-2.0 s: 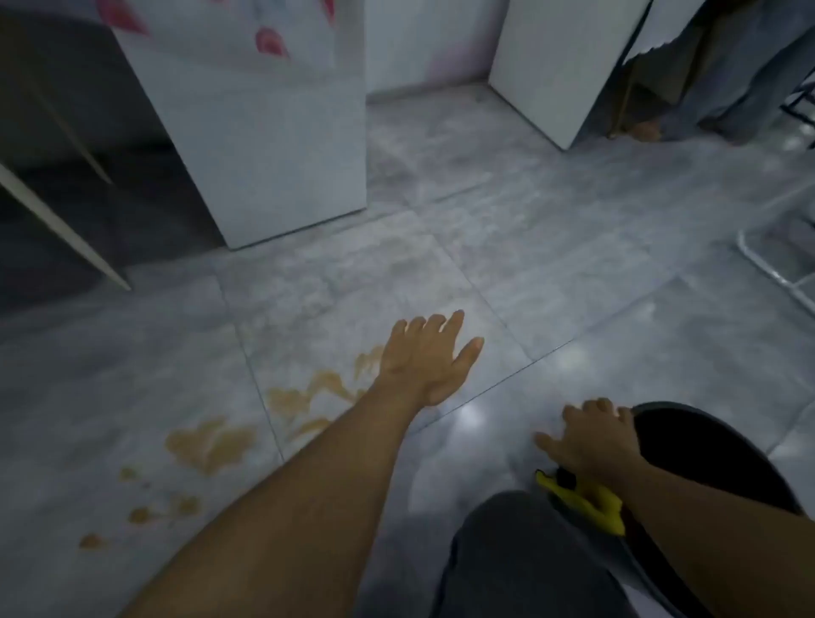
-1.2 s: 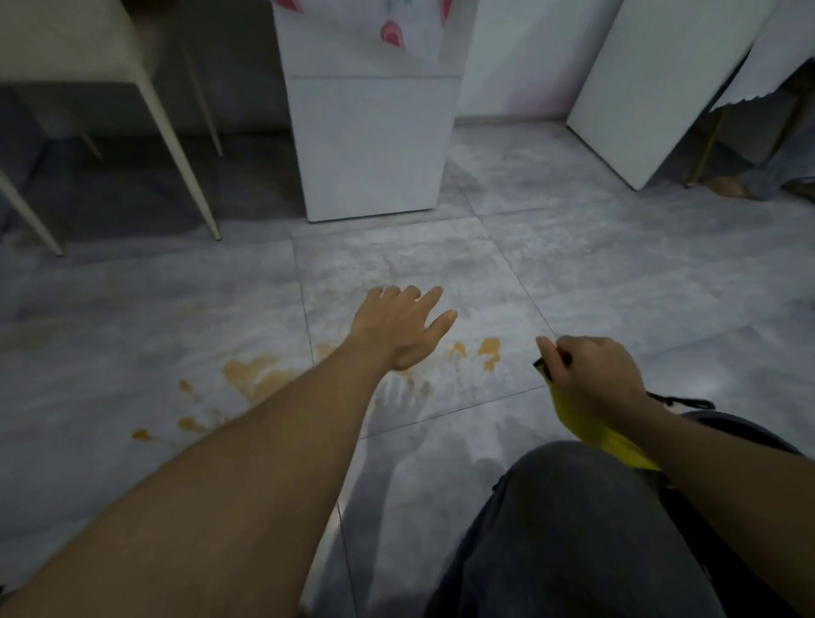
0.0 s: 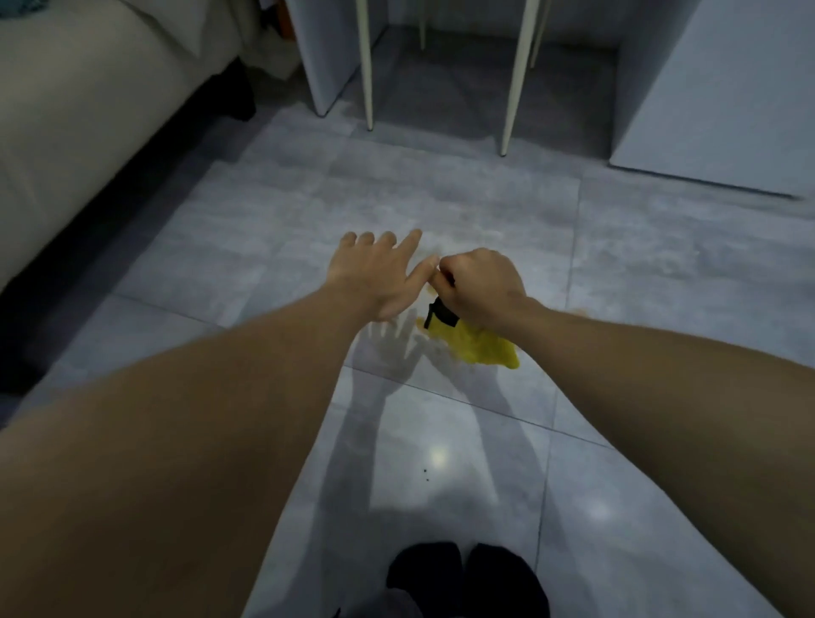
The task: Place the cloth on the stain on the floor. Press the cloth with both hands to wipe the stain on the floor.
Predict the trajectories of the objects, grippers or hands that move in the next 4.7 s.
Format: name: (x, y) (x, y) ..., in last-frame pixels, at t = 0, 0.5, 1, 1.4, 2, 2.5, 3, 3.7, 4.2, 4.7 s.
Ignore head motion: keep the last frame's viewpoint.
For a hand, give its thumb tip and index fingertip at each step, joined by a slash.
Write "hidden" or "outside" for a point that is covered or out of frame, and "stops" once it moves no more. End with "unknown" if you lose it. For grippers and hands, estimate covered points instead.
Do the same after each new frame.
yellow and black cloth: (469, 338) (430, 307) (404, 297) (434, 371) (454, 298) (516, 369) (526, 314) (599, 390) (614, 322) (687, 417)
left hand: (430, 260)/(413, 228) (405, 308)/(390, 279) (394, 328)/(382, 296) (421, 386)/(414, 346) (436, 318)/(433, 287) (498, 382)/(494, 343) (512, 333)/(505, 299) (575, 417)/(569, 373) (588, 342)/(584, 309) (649, 430)/(644, 389)
right hand: (428, 265)/(457, 292) (413, 326)/(430, 300) (387, 328)/(387, 296) (414, 411)/(431, 377) (429, 320)/(443, 282) (488, 389)/(510, 351) (502, 334)/(516, 296) (556, 418)/(579, 372) (579, 341)/(594, 307) (639, 429)/(666, 394)

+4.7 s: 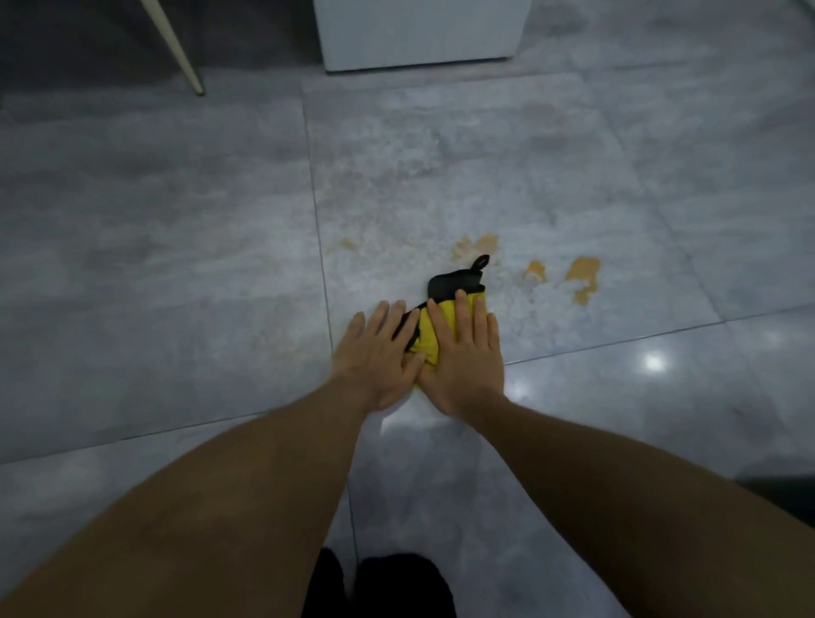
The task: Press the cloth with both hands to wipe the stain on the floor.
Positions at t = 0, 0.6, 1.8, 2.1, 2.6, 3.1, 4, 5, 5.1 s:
yellow and black cloth: (441, 321) (458, 244) (565, 324) (444, 326) (418, 293) (390, 229) (270, 347) (203, 329) (189, 350)
left hand: (424, 348)/(414, 305) (448, 273)/(440, 239) (558, 369)/(540, 338) (441, 375)/(420, 355) (394, 321)/(394, 294) (373, 251)/(371, 235) (281, 361)/(261, 343) (220, 335)/(196, 297) (207, 360)/(178, 318)
right hand: (418, 351)/(436, 301) (443, 272)/(453, 225) (531, 359)/(556, 303) (417, 372)/(433, 310) (393, 326)/(420, 273) (371, 257)/(403, 203) (271, 382)/(257, 347) (187, 390)/(192, 308) (175, 411)/(175, 331)

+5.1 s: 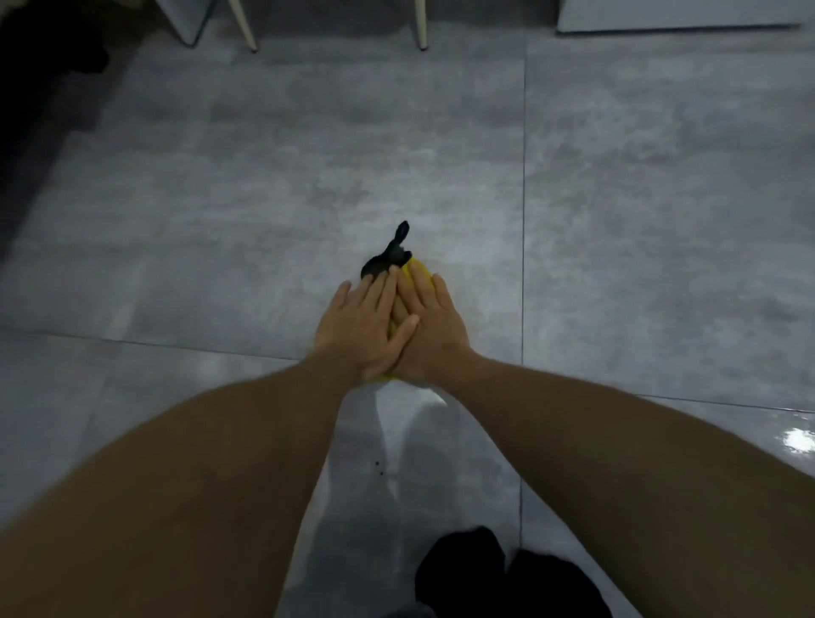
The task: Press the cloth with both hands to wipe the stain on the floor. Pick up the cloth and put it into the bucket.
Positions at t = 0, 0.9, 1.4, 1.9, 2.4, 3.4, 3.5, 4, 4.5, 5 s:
yellow and black cloth: (393, 299) (791, 363) outside (675, 411) (433, 379) (371, 279) (420, 264) (656, 303) (739, 401) outside
left hand: (413, 314)/(389, 268) outside/(813, 336) outside (708, 458)/(683, 385) (453, 412)/(419, 351) (386, 288)/(354, 257) (436, 275)/(406, 243) (670, 334)/(643, 286) (763, 455)/(735, 376) outside
right hand: (370, 352)/(382, 278) (725, 396)/(784, 337) outside (642, 440)/(676, 383) (420, 421)/(432, 357) (362, 322)/(365, 258) (409, 313)/(417, 241) (615, 341)/(654, 281) (693, 422)/(721, 378) outside

